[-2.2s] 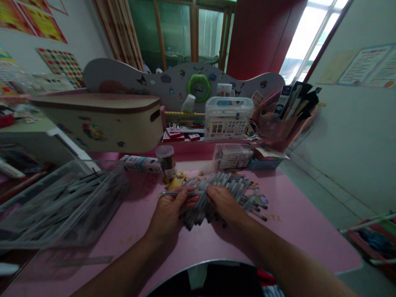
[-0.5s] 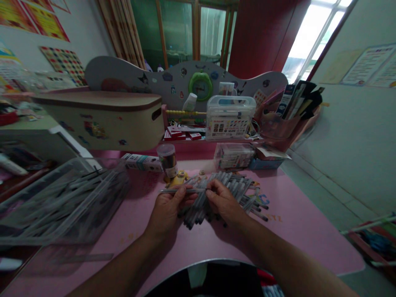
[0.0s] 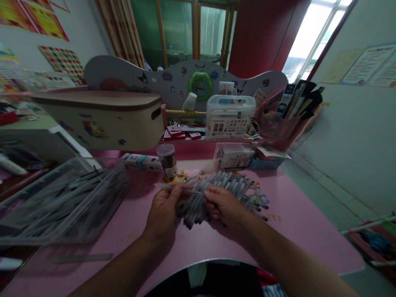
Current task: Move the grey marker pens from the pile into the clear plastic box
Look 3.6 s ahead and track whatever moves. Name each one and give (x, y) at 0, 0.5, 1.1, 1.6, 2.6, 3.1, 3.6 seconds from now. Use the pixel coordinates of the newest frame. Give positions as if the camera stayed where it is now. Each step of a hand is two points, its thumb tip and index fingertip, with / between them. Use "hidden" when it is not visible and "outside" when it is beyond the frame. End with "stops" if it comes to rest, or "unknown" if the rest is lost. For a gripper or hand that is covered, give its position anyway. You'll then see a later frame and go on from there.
grey marker pen: (181, 190) (158, 180) (194, 211) (195, 216) (155, 178) hidden hidden
thin black pen refill: hidden (196, 175) (183, 204) (173, 200) (144, 187) hidden hidden
left hand: (182, 183)/(185, 186) (168, 175)/(169, 174) (199, 201)/(201, 197) (194, 198)/(198, 190) (165, 187)/(166, 182) unknown
right hand: (204, 193)/(209, 199) (207, 191)/(214, 196) (209, 201)/(205, 198) (198, 209)/(188, 204) (207, 199)/(200, 187) (205, 201)/(197, 192) (205, 201)/(197, 192)

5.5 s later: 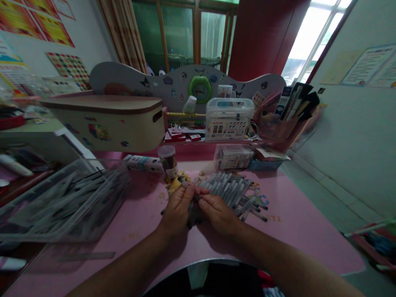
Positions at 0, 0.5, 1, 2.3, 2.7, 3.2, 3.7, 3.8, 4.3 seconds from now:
grey marker pen: (189, 191) (187, 191) (192, 201) (185, 188) (185, 188) (186, 189) (178, 184) (179, 185) (149, 176)
left hand: (196, 186)/(198, 194) (190, 185)/(192, 196) (200, 191)/(202, 200) (193, 184)/(195, 186) (192, 184)/(194, 186) (192, 185)/(194, 186) (182, 180)/(186, 184) (184, 181)/(187, 186) (146, 172)/(154, 172)
right hand: (197, 201)/(186, 205) (193, 209)/(182, 215) (208, 185)/(209, 193) (205, 189)/(210, 196) (205, 190)/(208, 192) (206, 187)/(207, 192) (209, 195)/(210, 192) (210, 193)/(208, 191) (202, 191)/(209, 197)

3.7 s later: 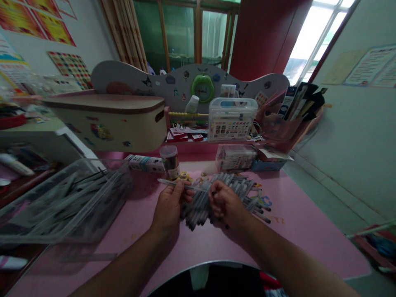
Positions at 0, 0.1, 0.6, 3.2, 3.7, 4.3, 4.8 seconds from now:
grey marker pen: (181, 185) (182, 186) (151, 176) hidden hidden hidden hidden
grey marker pen: hidden hidden hidden hidden (177, 200) (182, 189) (195, 188)
left hand: (185, 181)/(189, 184) (186, 182)/(190, 187) (148, 172)/(156, 172) (134, 183)/(132, 178) (169, 207)/(173, 203) (171, 195)/(177, 192) (204, 191)/(208, 191)
right hand: (212, 196)/(213, 193) (213, 194)/(210, 192) (205, 192)/(212, 198) (207, 201)/(201, 201) (207, 201)/(200, 202) (208, 198)/(205, 180) (202, 200)/(193, 194)

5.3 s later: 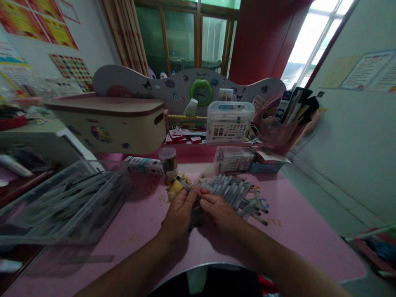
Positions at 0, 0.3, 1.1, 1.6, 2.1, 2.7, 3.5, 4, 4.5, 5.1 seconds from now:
grey marker pen: (189, 189) (190, 190) (188, 188) (190, 220) (183, 219) (189, 190) (188, 189) (188, 189) (188, 188) (182, 187)
left hand: (198, 189)/(201, 193) (200, 191)/(203, 195) (200, 190)/(201, 196) (201, 194)/(202, 187) (200, 204)/(204, 201) (192, 187)/(195, 187) (189, 186)/(191, 186) (189, 185)/(192, 187) (187, 184)/(189, 186) (182, 181)/(184, 183)
right hand: (198, 201)/(193, 202) (199, 201)/(197, 211) (196, 201)/(190, 205) (207, 185)/(209, 194) (207, 187)/(215, 202) (210, 183)/(214, 196) (209, 184)/(212, 197) (206, 188)/(211, 196) (204, 191)/(209, 194) (211, 196)/(211, 191)

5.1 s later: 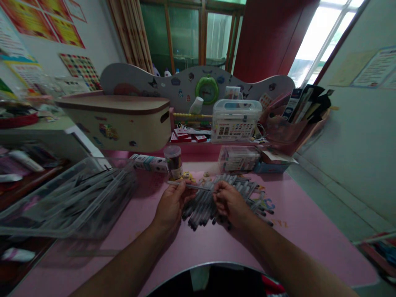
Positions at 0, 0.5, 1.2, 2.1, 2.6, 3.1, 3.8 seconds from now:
grey marker pen: (187, 186) (163, 179) (196, 206) (146, 188) hidden hidden hidden
thin black pen refill: hidden (204, 183) (192, 201) (145, 166) hidden hidden hidden
left hand: (187, 180)/(189, 182) (157, 175)/(162, 174) (194, 189)/(197, 191) (159, 175)/(161, 169) unknown
right hand: (216, 196)/(216, 190) (212, 190)/(216, 193) (215, 188)/(210, 189) (213, 197)/(206, 191) stops

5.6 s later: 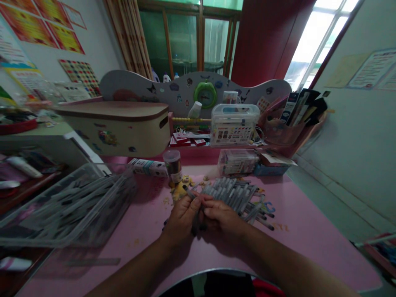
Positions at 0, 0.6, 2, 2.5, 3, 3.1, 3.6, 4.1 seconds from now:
grey marker pen: (195, 200) (195, 197) (193, 196) (194, 197) (191, 222) (189, 225) (190, 196) (192, 194)
left hand: (202, 197)/(204, 205) (201, 195)/(201, 199) (201, 195)/(200, 198) (193, 187)/(194, 190) (205, 204)/(208, 202) (206, 206)/(208, 203) (199, 195)/(200, 192) (195, 191)/(197, 191)
right hand: (201, 210)/(196, 214) (201, 208)/(188, 203) (201, 209)/(196, 211) (202, 209)/(195, 211) (211, 192)/(214, 201) (211, 191)/(216, 206) (215, 185)/(219, 204) (211, 197)/(211, 192)

